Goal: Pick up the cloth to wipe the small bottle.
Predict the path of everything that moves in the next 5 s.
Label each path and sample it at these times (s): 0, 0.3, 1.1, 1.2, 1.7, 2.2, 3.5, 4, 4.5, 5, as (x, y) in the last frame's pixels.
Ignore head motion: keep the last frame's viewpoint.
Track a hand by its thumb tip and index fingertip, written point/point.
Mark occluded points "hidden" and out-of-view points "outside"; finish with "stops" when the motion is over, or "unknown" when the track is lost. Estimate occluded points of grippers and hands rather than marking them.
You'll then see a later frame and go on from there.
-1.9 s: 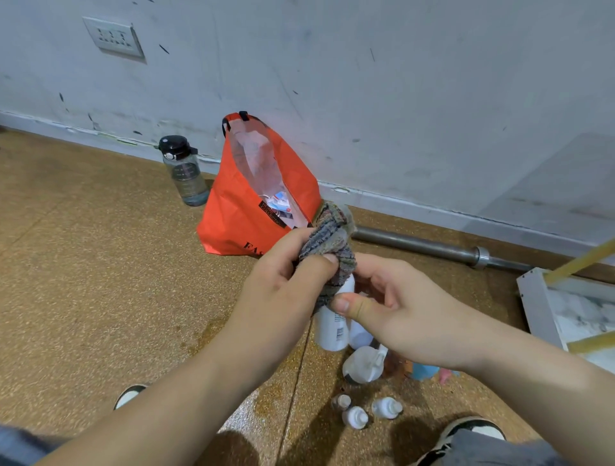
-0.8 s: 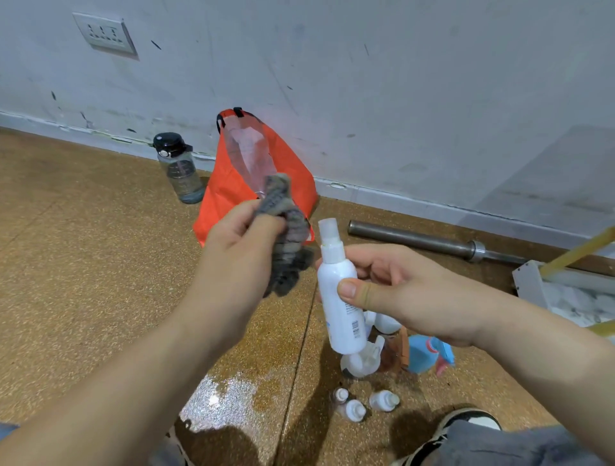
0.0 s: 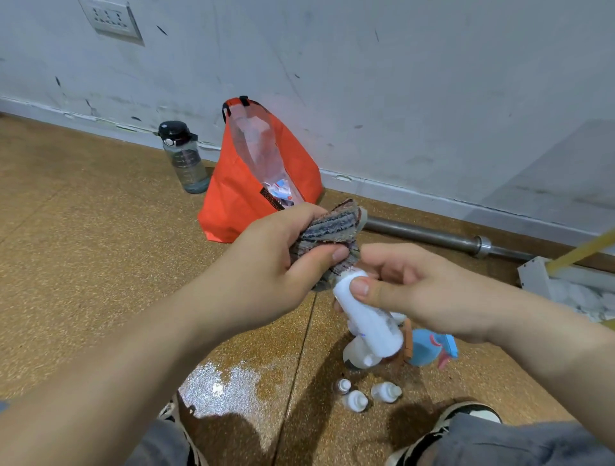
gray striped cloth: (329, 238) (330, 250) (289, 235) (292, 237) (330, 253) (262, 230) (294, 231) (286, 254) (298, 264) (329, 263)
small white mist bottle with blue label: (367, 310) (379, 327) (375, 291) (380, 290) (383, 316) (381, 314) (387, 295) (382, 304) (384, 306) (361, 296)
left hand: (340, 250)/(343, 243) (329, 256)/(338, 251) (277, 198)/(301, 221) (277, 198)/(305, 226) (317, 257)/(342, 242) (273, 199)/(281, 216) (307, 236)/(302, 230) (285, 202)/(320, 225) (316, 244)/(330, 244) (337, 267)/(333, 282)
right hand: (352, 287)/(350, 292) (357, 291)/(351, 311) (370, 263)/(325, 267) (369, 260)/(324, 262) (361, 278)/(346, 303) (362, 306)/(345, 305) (371, 257)/(317, 262) (365, 261)/(317, 277) (363, 265)/(331, 284) (344, 293)/(329, 294)

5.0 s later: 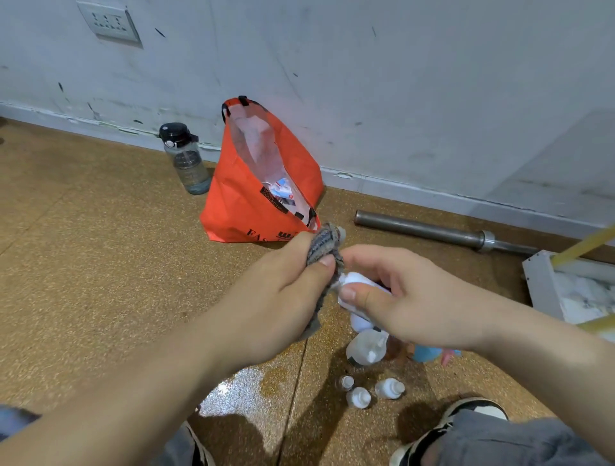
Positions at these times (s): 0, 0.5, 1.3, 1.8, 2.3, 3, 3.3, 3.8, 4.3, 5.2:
gray striped cloth: (325, 259) (282, 261) (300, 240) (305, 263) (319, 274) (331, 253) (342, 257) (329, 264) (309, 289) (334, 270)
small white mist bottle with blue label: (357, 291) (364, 292) (358, 285) (346, 287) (348, 263) (349, 267) (358, 255) (351, 256) (342, 270) (357, 266)
left hand: (332, 263)/(329, 278) (299, 220)/(301, 242) (322, 236)/(327, 220) (297, 223)/(316, 246) (374, 295)/(352, 270) (359, 292)/(337, 221) (353, 284)/(336, 222) (341, 246)/(344, 229) (316, 237)/(332, 267) (352, 276)/(339, 254)
right hand: (340, 289)/(326, 290) (342, 263)/(318, 250) (343, 239)/(319, 256) (333, 250)/(323, 259) (340, 227)/(339, 236) (347, 221)/(359, 249) (347, 227)/(358, 251) (349, 223)/(356, 245) (357, 214)/(361, 244) (349, 228)/(369, 263)

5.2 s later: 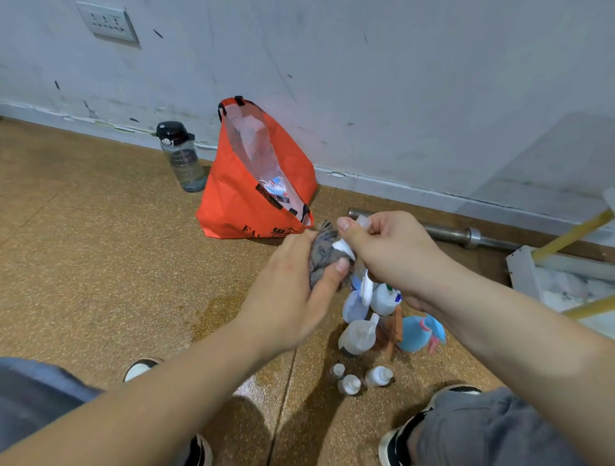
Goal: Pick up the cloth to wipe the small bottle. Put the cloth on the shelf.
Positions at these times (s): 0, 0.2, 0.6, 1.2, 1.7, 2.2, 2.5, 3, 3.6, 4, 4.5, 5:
gray striped cloth: (325, 256) (316, 320) (284, 352) (271, 329) (285, 317) (306, 297) (332, 307) (347, 288) (342, 221) (437, 254) (536, 247) outside
small white mist bottle with blue label: (344, 250) (348, 286) (333, 311) (318, 346) (324, 350) (331, 353) stops
left hand: (340, 260)/(329, 242) (325, 281)/(315, 310) (300, 323)/(276, 343) (275, 333)/(263, 328) (277, 307)/(274, 294) (301, 267)/(298, 307) (303, 276)/(273, 298) (298, 284)/(296, 263) (290, 210)/(306, 198) (410, 234)/(437, 227) (600, 244)/(576, 235) outside
right hand: (338, 218)/(357, 249) (350, 239)/(375, 263) (330, 293)/(337, 294) (332, 339)/(321, 326) (305, 340)/(306, 332) (304, 334)/(295, 282) (341, 285)/(326, 299) (378, 271)/(366, 262) (424, 245)/(425, 242) (545, 223)/(513, 228) outside/(587, 229) outside

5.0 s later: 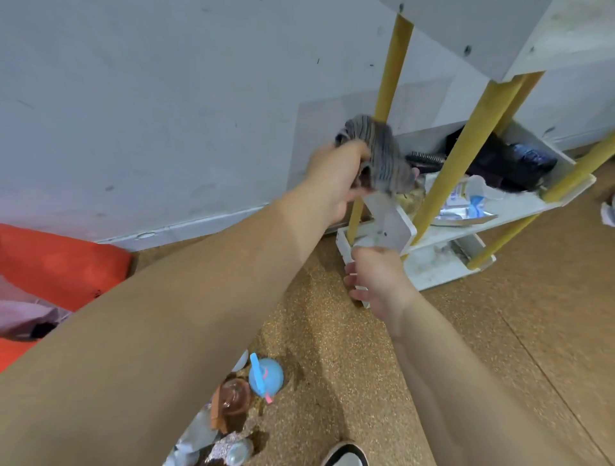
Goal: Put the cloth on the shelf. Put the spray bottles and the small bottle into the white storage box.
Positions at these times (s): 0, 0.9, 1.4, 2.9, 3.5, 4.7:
gray striped cloth: (377, 156) (384, 187) stops
bunch of white, lavender and yellow-trigger spray bottles: (207, 418) (207, 418) (207, 418) (194, 381) (196, 377) (174, 363)
bunch of orange, blue and white spray bottles: (246, 386) (246, 386) (246, 386) (233, 383) (229, 379) (228, 368)
left hand: (366, 162)/(364, 155) (224, 305)/(229, 302) (158, 418)/(153, 422) (189, 354)/(188, 366) (177, 389)/(182, 357) (172, 324)/(164, 340)
right hand: (356, 257)/(351, 254) (229, 338)/(227, 348) (183, 397)/(233, 343) (239, 382)/(244, 343) (227, 383)/(233, 338) (195, 337)/(205, 349)

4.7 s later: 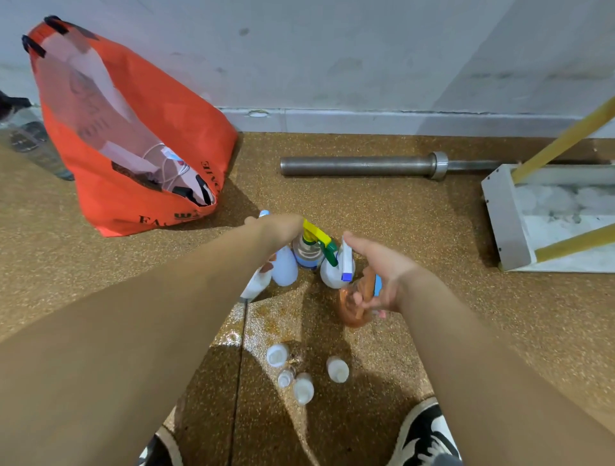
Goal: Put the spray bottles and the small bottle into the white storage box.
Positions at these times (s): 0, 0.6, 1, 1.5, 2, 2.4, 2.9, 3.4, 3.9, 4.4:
bunch of white, lavender and yellow-trigger spray bottles: (283, 261) (292, 253) (298, 131) hidden hidden hidden hidden hidden hidden hidden
bunch of orange, blue and white spray bottles: (356, 286) (355, 270) (411, 200) hidden hidden hidden hidden hidden hidden hidden
left hand: (310, 217)/(284, 234) (302, 232)/(289, 241) (299, 120)/(283, 147) unknown
right hand: (339, 241)/(346, 258) (343, 260)/(344, 244) (411, 167)/(409, 141) unknown

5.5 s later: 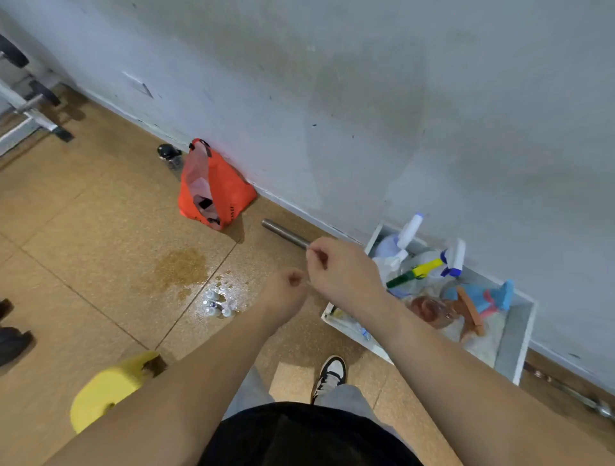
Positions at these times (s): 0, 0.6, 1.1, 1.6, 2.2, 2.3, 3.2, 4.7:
small white mist bottle with blue label: (213, 295) (213, 295) (212, 294) (210, 294) (225, 284) (227, 278) hidden hidden
pair of small white and clear bottles: (210, 307) (210, 307) hidden hidden (226, 300) (227, 296) (330, 363) hidden
small translucent white bottle: (227, 311) (227, 311) (227, 311) (223, 310) (236, 292) (238, 288) (361, 329) hidden
left hand: (303, 291)/(306, 292) (196, 309)/(194, 313) (220, 297)/(209, 283) (210, 301)/(208, 293) (218, 286)/(220, 282) (220, 282)/(222, 277) (336, 317)/(341, 307) (512, 321)/(517, 305)
right hand: (313, 252)/(309, 264) (209, 289)/(208, 296) (226, 307)/(225, 296) (222, 311)/(220, 308) (235, 288)/(234, 287) (238, 284)/(236, 283) (355, 322)/(352, 325) (533, 323)/(518, 309)

